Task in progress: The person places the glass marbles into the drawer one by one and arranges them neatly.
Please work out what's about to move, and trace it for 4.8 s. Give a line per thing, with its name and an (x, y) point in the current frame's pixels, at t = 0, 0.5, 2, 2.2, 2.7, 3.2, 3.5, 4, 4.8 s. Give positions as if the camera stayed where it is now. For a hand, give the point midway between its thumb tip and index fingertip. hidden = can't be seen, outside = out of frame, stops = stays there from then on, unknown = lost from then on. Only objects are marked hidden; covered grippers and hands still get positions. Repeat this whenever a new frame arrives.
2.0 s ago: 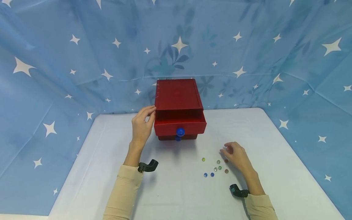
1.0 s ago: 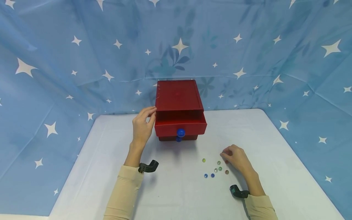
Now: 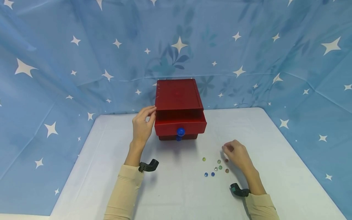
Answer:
clear glass marble: (223, 148) (223, 142) (216, 123) (213, 120) (206, 116) (201, 115) hidden hidden hidden
right hand: (227, 148) (227, 143) (219, 124) (216, 121) (209, 117) (204, 116) (204, 117) (203, 116) (208, 116)

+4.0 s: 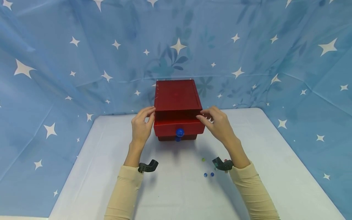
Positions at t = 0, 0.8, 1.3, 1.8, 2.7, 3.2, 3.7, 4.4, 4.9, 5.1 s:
right hand: (202, 117) (207, 116) (212, 118) (217, 121) (223, 129) (226, 134) (228, 140) (230, 148) (232, 154) (232, 156)

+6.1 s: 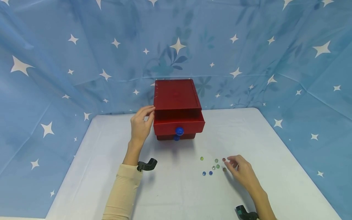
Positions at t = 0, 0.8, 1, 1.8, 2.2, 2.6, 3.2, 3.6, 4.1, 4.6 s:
amber glass marble: (224, 169) (224, 169) (224, 169) (224, 169) (224, 169) (225, 169) (226, 165) (226, 162) (224, 160) (223, 155)
right hand: (230, 162) (226, 169) (226, 170) (227, 171) (227, 171) (227, 170) (228, 167) (228, 164) (228, 161) (227, 157)

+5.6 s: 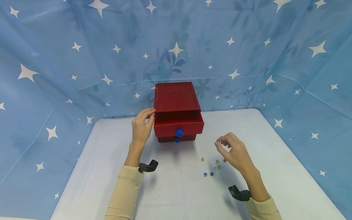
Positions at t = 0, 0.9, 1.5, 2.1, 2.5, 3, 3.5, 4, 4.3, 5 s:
amber glass marble: (217, 142) (208, 125) (202, 118) (199, 116) hidden hidden hidden hidden hidden hidden
right hand: (220, 144) (212, 127) (205, 120) (202, 118) (202, 119) (206, 118) (211, 119) (216, 125) (216, 128) (212, 140)

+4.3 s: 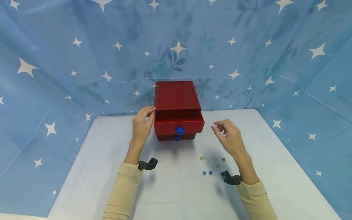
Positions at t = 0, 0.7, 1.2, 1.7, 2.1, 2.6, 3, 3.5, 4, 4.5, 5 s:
yellow-green glass marble: (202, 158) (202, 158) (202, 158) (202, 158) (202, 158) (202, 158) (202, 158) (202, 159) (203, 157) (208, 151) (212, 146)
right hand: (217, 127) (212, 139) (208, 147) (206, 152) (205, 154) (204, 155) (204, 158) (205, 161) (206, 158) (210, 152) (213, 146)

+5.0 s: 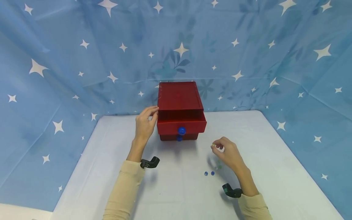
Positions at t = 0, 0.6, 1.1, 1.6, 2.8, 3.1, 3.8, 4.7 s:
yellow-green glass marble: (213, 145) (216, 137) (216, 129) (210, 121) (201, 115) hidden hidden hidden
right hand: (215, 147) (219, 138) (220, 131) (213, 122) (203, 117) (203, 117) (209, 117) (218, 121)

